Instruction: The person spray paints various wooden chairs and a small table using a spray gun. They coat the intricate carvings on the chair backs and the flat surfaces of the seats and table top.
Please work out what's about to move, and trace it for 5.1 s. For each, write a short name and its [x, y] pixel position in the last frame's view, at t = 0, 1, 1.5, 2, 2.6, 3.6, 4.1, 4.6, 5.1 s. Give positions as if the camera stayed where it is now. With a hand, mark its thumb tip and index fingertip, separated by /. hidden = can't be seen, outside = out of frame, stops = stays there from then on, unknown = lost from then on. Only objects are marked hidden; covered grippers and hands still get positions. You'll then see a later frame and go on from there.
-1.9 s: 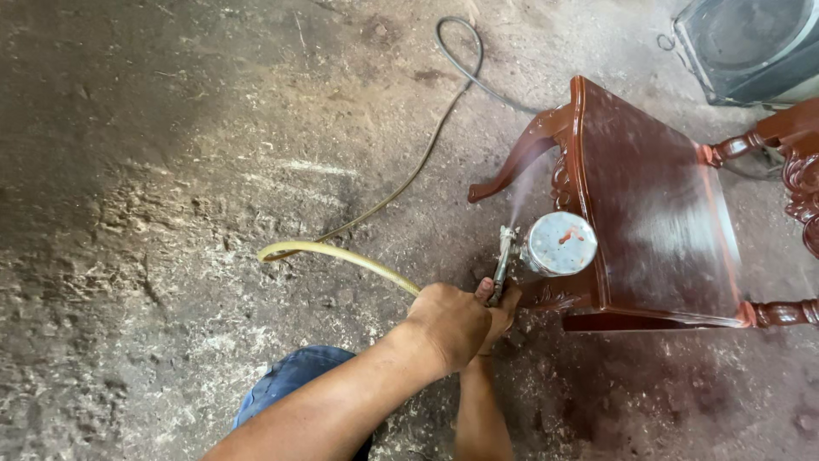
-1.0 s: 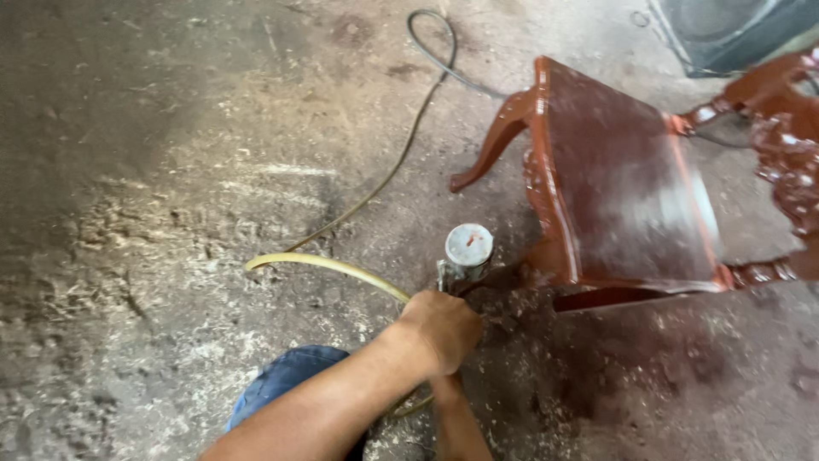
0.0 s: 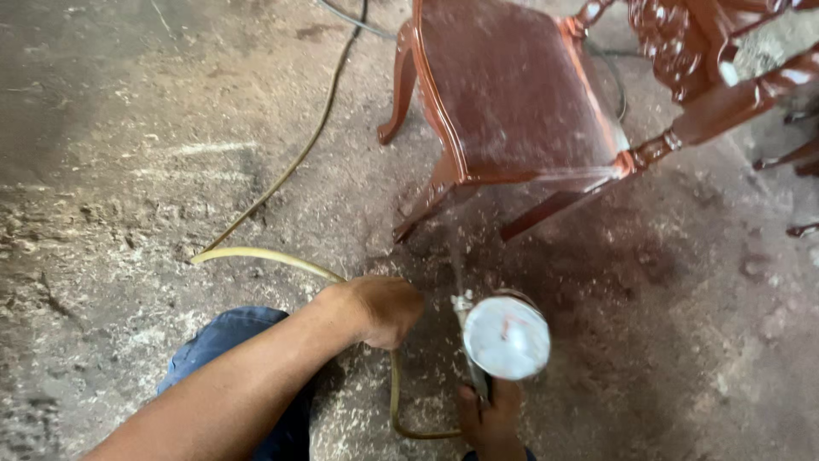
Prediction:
metal spray gun with paint cup: [486, 336] [526, 336] [561, 297] [643, 282] [594, 295] [609, 282] [724, 245] [612, 271] [618, 280]
yellow air hose: [269, 255] [300, 250] [312, 231] [315, 225] [317, 223] [316, 225] [324, 230] [321, 220] [320, 221]
left hand: [386, 336]/[389, 330] [411, 334]/[403, 340] [420, 295]/[402, 305] [420, 287]/[407, 296] [423, 300]/[417, 300] [426, 318]/[426, 312] [443, 299]/[430, 300] [432, 290]/[429, 291] [433, 294]/[430, 295]
right hand: [467, 381]/[482, 355] [506, 383]/[522, 352] [546, 352]/[515, 331] [614, 307]/[590, 304] [577, 345]/[547, 325] [625, 363]/[569, 331] [699, 282]/[656, 293] [573, 298]/[579, 302] [571, 307]/[579, 302]

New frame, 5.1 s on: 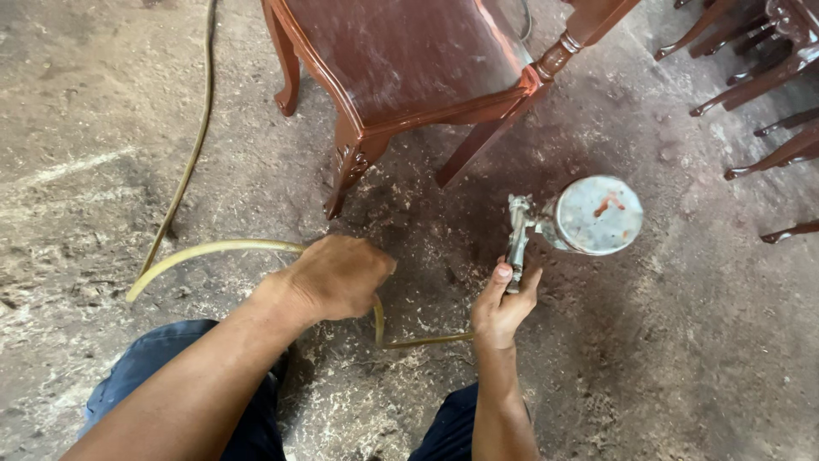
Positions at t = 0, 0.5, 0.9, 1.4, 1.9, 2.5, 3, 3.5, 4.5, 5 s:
metal spray gun with paint cup: [544, 228] [522, 232] [552, 240] [508, 239] [506, 237] [478, 220] [470, 234] [550, 224] [558, 228] [594, 210]
left hand: [363, 290]/[360, 292] [367, 301]/[368, 290] [366, 297]/[365, 291] [368, 297]/[371, 290] [373, 301]/[374, 295] [366, 297]/[372, 289] [374, 313]/[374, 297] [351, 294]/[344, 293] [337, 288]/[334, 289] [338, 307]/[333, 301]
right hand: [503, 267]/[514, 256] [491, 269]/[497, 266] [512, 285]/[518, 267] [483, 272]/[487, 273] [483, 266]/[487, 269] [451, 243]/[460, 247] [448, 253]/[455, 264] [528, 258]/[519, 256] [531, 262]/[518, 259] [568, 254]/[556, 248]

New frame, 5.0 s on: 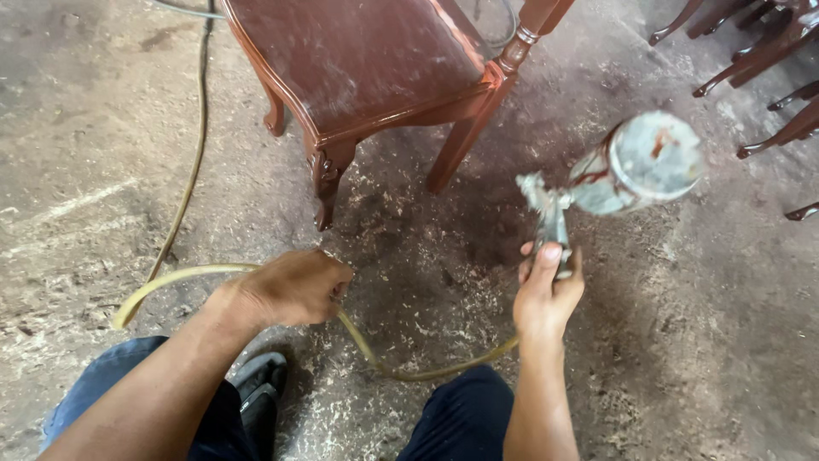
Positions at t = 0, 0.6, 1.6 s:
metal spray gun with paint cup: [576, 199] [483, 198] [480, 246]
yellow air hose: [189, 271] [168, 274] [181, 274]
left hand: [329, 315]/[324, 309] [309, 329]/[310, 309] [311, 329]/[318, 313]
right hand: [552, 246]/[544, 241] [513, 220]/[466, 235] [496, 273]/[456, 286]

